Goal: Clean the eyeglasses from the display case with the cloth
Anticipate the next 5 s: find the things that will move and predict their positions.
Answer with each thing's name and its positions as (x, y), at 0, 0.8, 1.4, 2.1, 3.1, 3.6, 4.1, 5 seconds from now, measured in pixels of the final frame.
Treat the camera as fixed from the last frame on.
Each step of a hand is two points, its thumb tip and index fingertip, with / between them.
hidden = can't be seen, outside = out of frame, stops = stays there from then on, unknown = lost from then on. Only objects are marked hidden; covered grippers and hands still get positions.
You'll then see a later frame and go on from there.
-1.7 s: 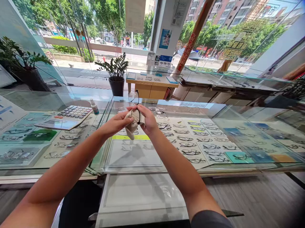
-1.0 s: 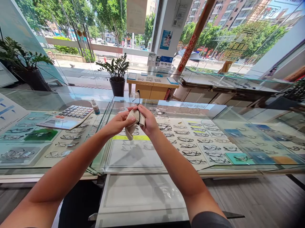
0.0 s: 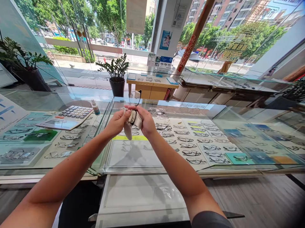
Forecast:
black half-rim eyeglasses: (135, 110) (135, 111) (132, 111) (133, 112) (131, 113) (132, 113) (129, 113) (132, 112)
beige cleaning cloth: (131, 123) (130, 124) (124, 120) (125, 120) (123, 120) (123, 121) (121, 121) (125, 120)
left hand: (133, 110)/(131, 119) (132, 109)/(130, 118) (123, 101)/(128, 110) (131, 111)/(131, 108) (125, 104)/(126, 110) (132, 112)/(128, 109) (130, 109)/(126, 109) (130, 112)/(130, 106)
right hand: (136, 106)/(129, 109) (135, 107)/(131, 111) (131, 110)/(130, 117) (132, 110)/(133, 118) (129, 114)/(130, 122) (129, 113)/(129, 122) (126, 115)/(126, 123) (131, 110)/(131, 120)

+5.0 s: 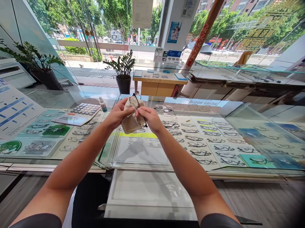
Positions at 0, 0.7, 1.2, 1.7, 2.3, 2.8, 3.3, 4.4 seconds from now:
black half-rim eyeglasses: (138, 109) (137, 112) (139, 109) (135, 114) (145, 106) (146, 105) (144, 111) (135, 111)
left hand: (136, 109)/(136, 102) (133, 103)/(131, 109) (135, 108)/(135, 107) (131, 100)/(130, 109) (119, 91)/(121, 98) (121, 96)/(126, 96) (121, 94)/(130, 90) (122, 95)/(129, 89)
right hand: (137, 107)/(137, 117) (132, 112)/(134, 122) (137, 109)/(138, 118) (131, 112)/(133, 121) (145, 100)/(147, 110) (146, 100)/(146, 109) (135, 112)/(134, 116) (134, 117)/(133, 118)

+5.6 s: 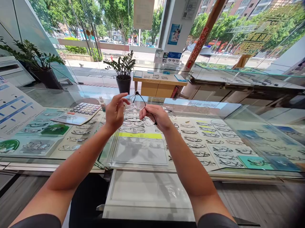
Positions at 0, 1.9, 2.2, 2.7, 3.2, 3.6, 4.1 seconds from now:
black half-rim eyeglasses: (142, 110) (161, 67) (151, 64) (142, 49) (146, 51) (145, 50) (151, 49)
beige cleaning cloth: hidden hidden (104, 63) (94, 61) (103, 64) (104, 65) (111, 67)
right hand: (144, 105)/(144, 116) (166, 91)/(164, 107) (163, 86)/(166, 103) (170, 83)/(191, 22) (161, 73)/(175, 41) (161, 69)/(176, 40) (166, 66)/(183, 35)

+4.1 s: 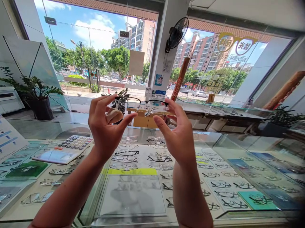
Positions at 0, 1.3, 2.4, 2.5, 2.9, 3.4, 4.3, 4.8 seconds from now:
beige cleaning cloth: (114, 116) (117, 117) (118, 117) (118, 117) (119, 118) (120, 119) (123, 122) hidden
right hand: (154, 116)/(163, 98) (155, 116)/(158, 105) (155, 114)/(161, 96) (155, 114)/(161, 96) (153, 114)/(160, 96) (152, 114)/(160, 96) (150, 115)/(160, 98) (152, 116)/(162, 97)

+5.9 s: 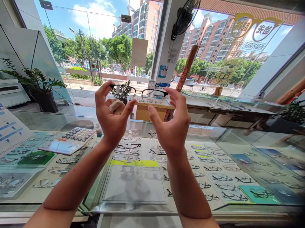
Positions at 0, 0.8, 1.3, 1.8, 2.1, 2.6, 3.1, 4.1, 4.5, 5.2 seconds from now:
black half-rim eyeglasses: (139, 94) (140, 95) (141, 96) (142, 97) (142, 97) (142, 97) (142, 97) (144, 109) (146, 113) (145, 104)
beige cleaning cloth: (117, 107) (118, 108) (117, 108) (118, 108) (118, 109) (119, 109) (118, 109) (122, 110) (127, 112) (128, 123)
left hand: (134, 102)/(113, 81) (138, 105)/(122, 81) (138, 105)/(114, 81) (139, 104)/(116, 83) (139, 105)/(116, 84) (138, 105)/(115, 84) (140, 107)/(116, 84) (144, 113)/(128, 87) (147, 119)/(138, 88) (152, 113)/(143, 117)
right hand: (152, 108)/(163, 86) (174, 99)/(171, 85) (171, 96)/(164, 93) (171, 94)/(163, 94) (171, 94)/(163, 95) (171, 95)/(164, 95) (170, 95)/(163, 95) (158, 104)/(155, 106) (146, 112)/(145, 116) (146, 110)/(144, 113)

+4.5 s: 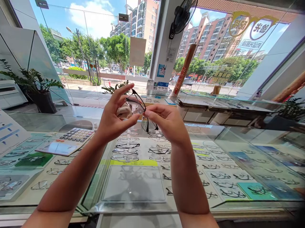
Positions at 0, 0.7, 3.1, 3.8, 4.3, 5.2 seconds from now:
black half-rim eyeglasses: (142, 112) (142, 103) hidden hidden hidden hidden
beige cleaning cloth: (123, 111) (125, 123) hidden (125, 121) (118, 108) (121, 110)
left hand: (144, 118)/(134, 88) (149, 113)/(140, 116) unknown
right hand: (143, 112)/(142, 116) (143, 109)/(142, 113) (209, 91)/(206, 127) (174, 90)/(162, 114) (147, 106)/(156, 101) (142, 111)/(157, 106)

